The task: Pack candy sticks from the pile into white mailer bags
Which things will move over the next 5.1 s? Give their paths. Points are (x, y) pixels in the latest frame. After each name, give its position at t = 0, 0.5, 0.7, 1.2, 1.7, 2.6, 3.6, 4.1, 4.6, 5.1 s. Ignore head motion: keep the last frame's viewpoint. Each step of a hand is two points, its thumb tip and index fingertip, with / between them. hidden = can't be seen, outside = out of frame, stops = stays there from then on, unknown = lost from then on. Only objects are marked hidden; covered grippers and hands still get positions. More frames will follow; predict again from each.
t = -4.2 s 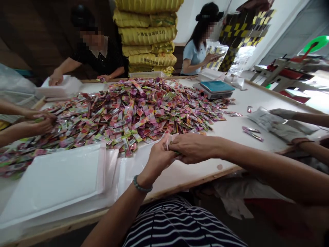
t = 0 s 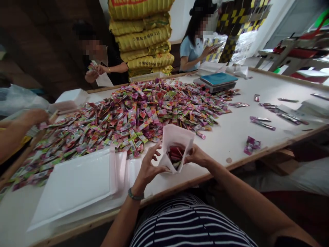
white bubble mailer bag: (176, 148) (180, 148) (177, 169) (181, 173) (177, 168) (177, 173) (175, 179) (178, 171) (246, 100) (249, 94)
left hand: (170, 169)/(162, 144) (160, 144)/(161, 147) (161, 143)/(161, 144) (168, 144)/(167, 138) (163, 145)/(163, 144) (158, 158)/(162, 155) (162, 174)/(159, 183) (160, 170)/(157, 174) (161, 169)/(159, 172) (156, 147)/(161, 143)
right hand: (182, 162)/(176, 151) (188, 134)/(188, 141) (182, 137)/(185, 147) (165, 140)/(162, 141) (224, 160)/(227, 163) (186, 152)/(182, 154) (157, 177)/(157, 171) (178, 158)/(181, 152) (225, 108)/(222, 108) (172, 150)/(172, 148)

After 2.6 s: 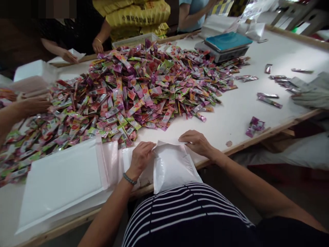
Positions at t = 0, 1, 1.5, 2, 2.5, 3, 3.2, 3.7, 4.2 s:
white bubble mailer bag: (174, 167) (172, 174) (175, 165) (262, 74) (268, 66) (268, 66) hidden hidden hidden
bunch of candy sticks: hidden hidden hidden hidden (161, 131) (158, 144) (158, 144) (155, 157) (161, 164)
left hand: (152, 149)/(156, 146) (157, 167)/(154, 175) (155, 164)/(152, 166) (155, 161)/(154, 163) (149, 136)/(155, 131) (158, 153)/(152, 146) (156, 147)/(152, 145) (151, 159)/(152, 159) (156, 165)/(157, 163)
right hand: (183, 141)/(178, 143) (152, 171)/(151, 163) (174, 148)/(177, 140) (232, 87)/(228, 87) (167, 138)/(167, 136) unknown

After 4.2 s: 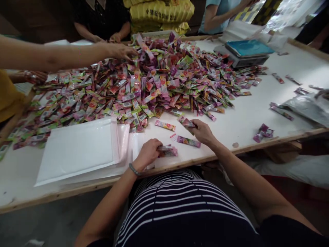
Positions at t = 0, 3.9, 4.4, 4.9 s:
bunch of candy sticks: (167, 150) hidden (161, 156) (165, 156)

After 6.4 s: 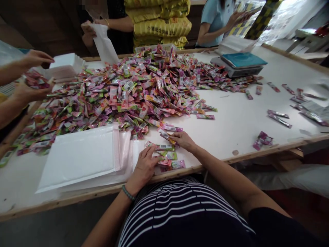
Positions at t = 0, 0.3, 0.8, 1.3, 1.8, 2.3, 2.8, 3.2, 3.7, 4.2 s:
white bubble mailer bag: (82, 155) (82, 155) (82, 155) (82, 155) (82, 155) (82, 155) (82, 155) (86, 159) (89, 156) (89, 154)
bunch of candy sticks: (167, 157) (167, 159) (169, 156) (171, 160) (169, 158) (173, 156) (183, 139) (173, 144) stops
left hand: (153, 161)/(162, 158) (154, 167)/(159, 167) (163, 159)/(164, 145) (170, 167)/(164, 141) (164, 162)/(164, 143) (130, 143)/(120, 136) (108, 151)/(98, 150) (109, 163)/(109, 151) (107, 166)/(111, 161) (106, 163)/(110, 155)
right hand: (169, 137)/(167, 139) (169, 136)/(166, 136) (176, 131)/(176, 129) (165, 150)/(162, 150) (173, 168)/(163, 148) (180, 164)/(169, 154) (185, 142)/(181, 141) (174, 148)/(174, 148) (175, 149)/(172, 147) (174, 148)/(171, 146)

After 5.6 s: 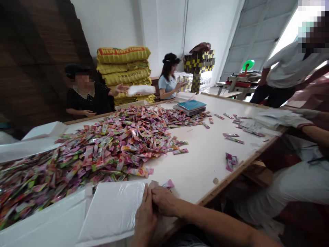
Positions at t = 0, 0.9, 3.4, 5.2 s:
bunch of candy sticks: (163, 190) (161, 203) (159, 203) hidden
left hand: (151, 210)/(150, 186) (154, 214)/(155, 187) (156, 215)/(156, 186) unknown
right hand: (152, 206)/(149, 201) (162, 207)/(152, 200) (156, 204)/(155, 209) (177, 189)/(172, 187)

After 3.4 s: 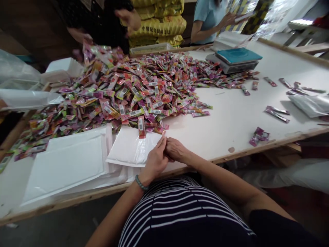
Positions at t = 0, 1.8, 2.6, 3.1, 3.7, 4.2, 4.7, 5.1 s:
white bubble mailer bag: (135, 148) hidden (132, 150) (128, 153) (131, 148) (134, 152) (136, 153) (135, 148)
bunch of candy sticks: hidden (180, 141) (193, 150) (186, 150) (190, 150) (195, 153) (204, 144) (204, 144)
right hand: (164, 149)/(163, 152) (186, 143)/(181, 140) (186, 142)/(186, 141) (168, 128)/(168, 126) (192, 149)/(186, 144) (194, 153)/(189, 143) (156, 128)/(150, 113) (151, 100)/(147, 81)

